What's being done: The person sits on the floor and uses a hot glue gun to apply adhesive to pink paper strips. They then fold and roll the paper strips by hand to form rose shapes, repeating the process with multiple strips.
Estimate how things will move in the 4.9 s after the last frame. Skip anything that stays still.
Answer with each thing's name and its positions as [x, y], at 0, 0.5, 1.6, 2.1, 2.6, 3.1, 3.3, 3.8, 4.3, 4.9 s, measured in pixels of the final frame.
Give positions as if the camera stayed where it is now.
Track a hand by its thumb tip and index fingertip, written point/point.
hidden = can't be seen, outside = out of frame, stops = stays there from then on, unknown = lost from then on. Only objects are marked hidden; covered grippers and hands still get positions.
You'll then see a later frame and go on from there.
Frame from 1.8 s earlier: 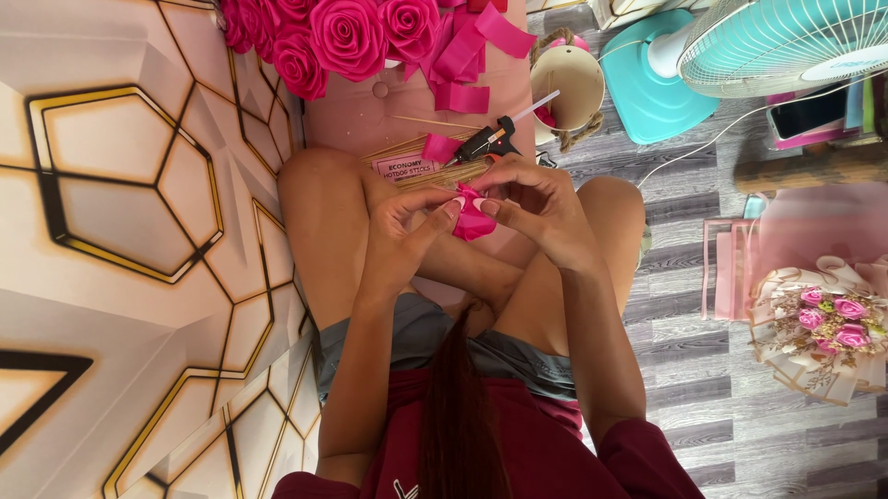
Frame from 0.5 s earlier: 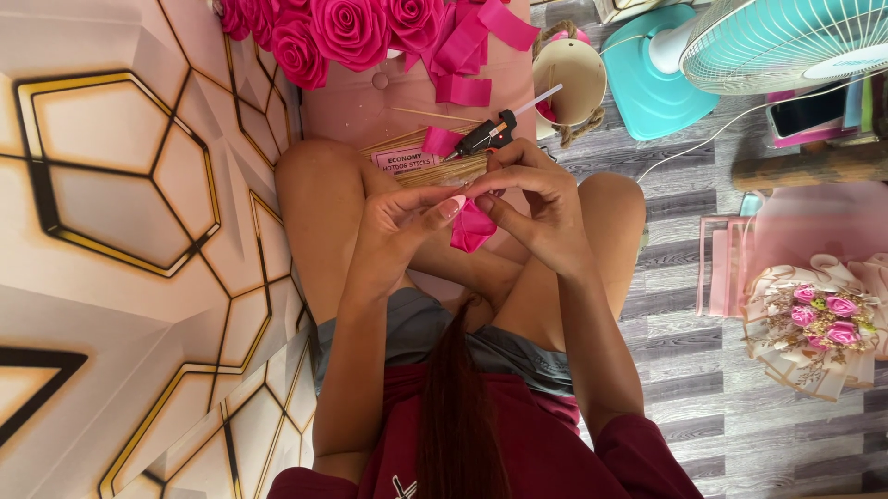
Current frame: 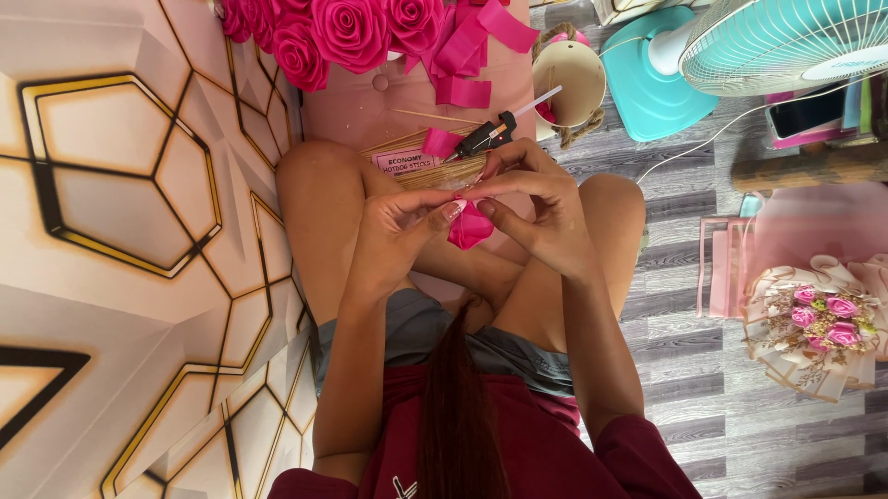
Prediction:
folded pink ribbon petal: [469, 226] [470, 221] [469, 215] [421, 258] [429, 264] [426, 268] [413, 264] [415, 259] [433, 231] [406, 217]
left hand: [458, 212]/[460, 200] [455, 207]/[462, 195] [459, 208]/[455, 198] [412, 236]/[425, 244] [419, 244]/[426, 251] [416, 247]/[429, 254] [403, 247]/[413, 254] [404, 238]/[413, 246] [414, 214]/[426, 216] [385, 200]/[402, 201]
right hand: [476, 201]/[469, 190] [468, 193]/[469, 181] [483, 190]/[466, 185] [466, 240]/[467, 215] [447, 242]/[448, 234] [460, 224]/[465, 216] [519, 188]/[504, 202] [436, 244]/[436, 218] [550, 176]/[538, 190] [495, 197]/[509, 168]

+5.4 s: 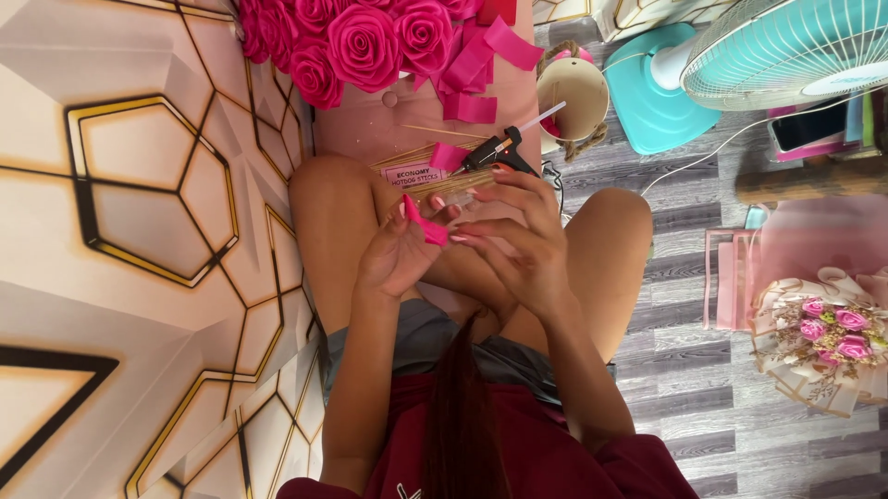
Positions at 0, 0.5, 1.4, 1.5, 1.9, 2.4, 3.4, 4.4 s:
folded pink ribbon petal: [426, 225] [398, 210] [430, 184] [438, 187] [468, 202] [588, 130] hidden hidden
left hand: [398, 210]/[413, 209] [373, 199]/[390, 195] [415, 188]/[414, 179] [421, 190]/[420, 180] [455, 207]/[453, 198] [436, 216]/[436, 203] [422, 210]/[408, 191] [273, 184]/[303, 185]
right hand: [455, 234]/[462, 226] [710, 218]/[696, 223] [633, 284]/[639, 251] [612, 274]/[618, 242] [474, 231]/[471, 218] [582, 145]/[588, 149] [590, 172]/[595, 160] [770, 305]/[787, 289]

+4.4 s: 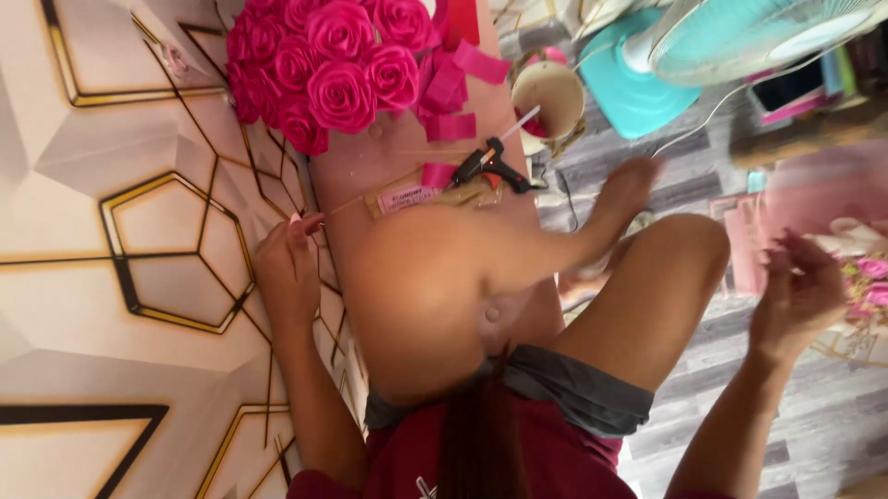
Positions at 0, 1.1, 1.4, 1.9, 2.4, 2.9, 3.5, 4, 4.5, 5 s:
pink ribbon strip: hidden hidden hidden hidden hidden hidden hidden hidden [447, 160] [424, 201]
left hand: [290, 223]/[316, 220] [454, 285]/[455, 305] [488, 257]/[489, 264] [468, 247]/[462, 251] [465, 255]/[456, 255] [472, 256]/[464, 265] [433, 184]/[426, 187] [405, 122]/[396, 128] [435, 186]/[430, 193] [442, 193]/[447, 195]
right hand: [774, 252]/[787, 233] [765, 242]/[774, 225] [740, 219]/[752, 199] [692, 199]/[694, 186] [719, 171]/[727, 159] [593, 143]/[588, 135] [526, 161]/[522, 155] [517, 164]/[513, 161] [466, 164]/[467, 154] [445, 185]/[443, 189]

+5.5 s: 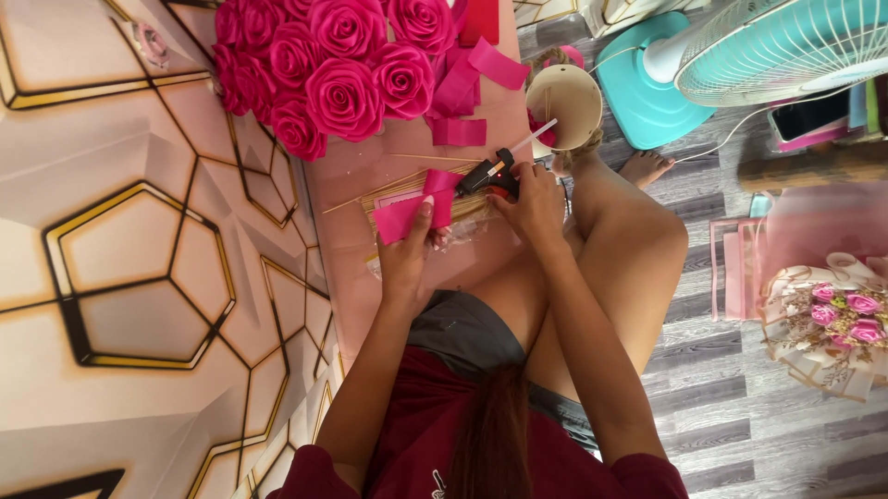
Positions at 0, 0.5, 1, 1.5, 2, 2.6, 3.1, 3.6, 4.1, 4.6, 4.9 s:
pink ribbon strip: [412, 216] [384, 219] [371, 216] [434, 219] [417, 214] [429, 210] stops
black hot glue gun: [490, 173] [496, 175] [523, 171] [485, 181] [508, 165] [524, 160] [524, 160] [522, 160] stops
left hand: [427, 203]/[431, 213] [406, 204]/[398, 204] [371, 200]/[373, 192] [452, 209]/[456, 197] [437, 202]/[445, 213] [444, 198]/[449, 207] [443, 201]/[447, 214] [444, 202]/[445, 218] stops
right hand: [493, 198]/[516, 175] [500, 197]/[524, 179] [500, 190]/[517, 189] [465, 217]/[473, 195] [489, 194]/[514, 188] [518, 175]/[542, 180] [520, 175]/[542, 183] [518, 172]/[542, 179] stops

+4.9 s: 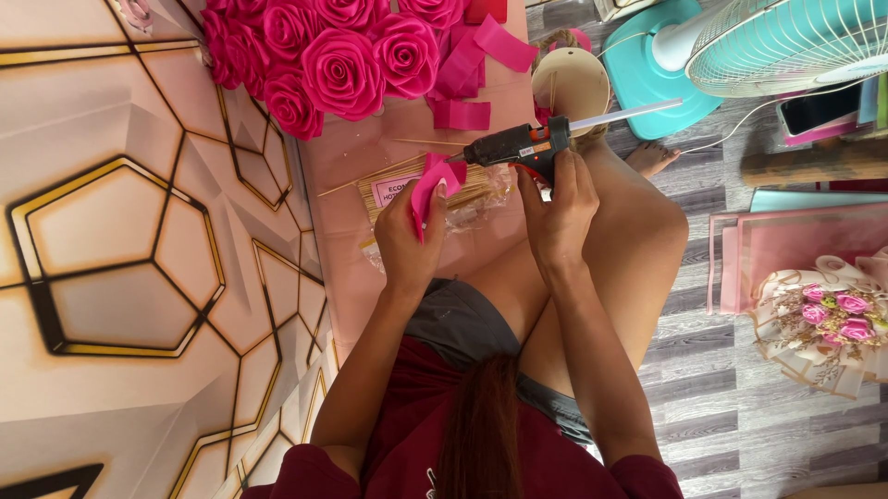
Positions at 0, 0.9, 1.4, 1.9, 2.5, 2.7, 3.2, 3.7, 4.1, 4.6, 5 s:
pink ribbon strip: [431, 191] [414, 200] [371, 201] [420, 227] [408, 230] [401, 227] [401, 238] [406, 240] [410, 242] [415, 239] [415, 191]
black hot glue gun: [519, 146] [500, 141] [474, 178] [485, 188] stops
left hand: [442, 187]/[440, 204] [438, 186]/[444, 202] [393, 184]/[401, 213] [463, 220]/[453, 241] [439, 216]/[445, 240] [434, 217]/[445, 246] [409, 225]/[443, 255] [454, 248]/[446, 253] [451, 251]/[447, 237] [465, 245]/[459, 253] [447, 178]/[447, 215]
right hand: [514, 159]/[542, 159] [494, 165]/[521, 154] [472, 196]/[500, 171] [468, 227]/[474, 199] [464, 218]/[463, 204] [464, 226]/[460, 214] [462, 234]/[456, 225] [470, 232]/[462, 229] [479, 229]/[466, 227] [485, 237]/[467, 229] [516, 163]/[477, 138]

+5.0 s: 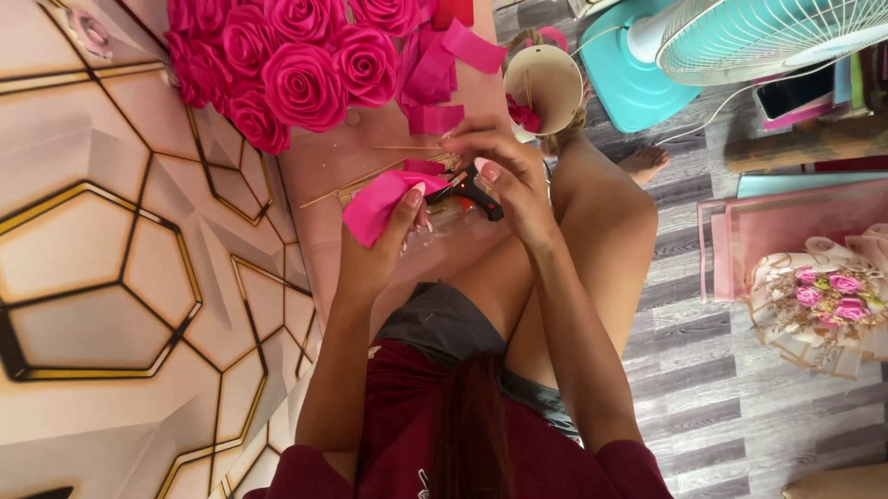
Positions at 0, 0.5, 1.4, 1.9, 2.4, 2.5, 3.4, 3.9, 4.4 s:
pink ribbon strip: [388, 204] [408, 192] [409, 189] [412, 188] [427, 170] [426, 171] [419, 192] [434, 165] [427, 172]
left hand: [417, 188]/[423, 224] [441, 189]/[441, 211] [446, 193]/[433, 193] [445, 200]/[437, 202] [449, 216]/[449, 211] [454, 221]/[452, 216] [452, 205]/[446, 208] [457, 209]/[462, 215] [459, 212]/[450, 190]
right hand: [483, 169]/[446, 147] [445, 183]/[444, 175] [452, 180]/[452, 176] [450, 185]/[452, 180] [465, 171]/[467, 169] [465, 171]/[467, 169] [453, 181]/[456, 177] [473, 158]/[476, 162] [465, 168]/[469, 168]

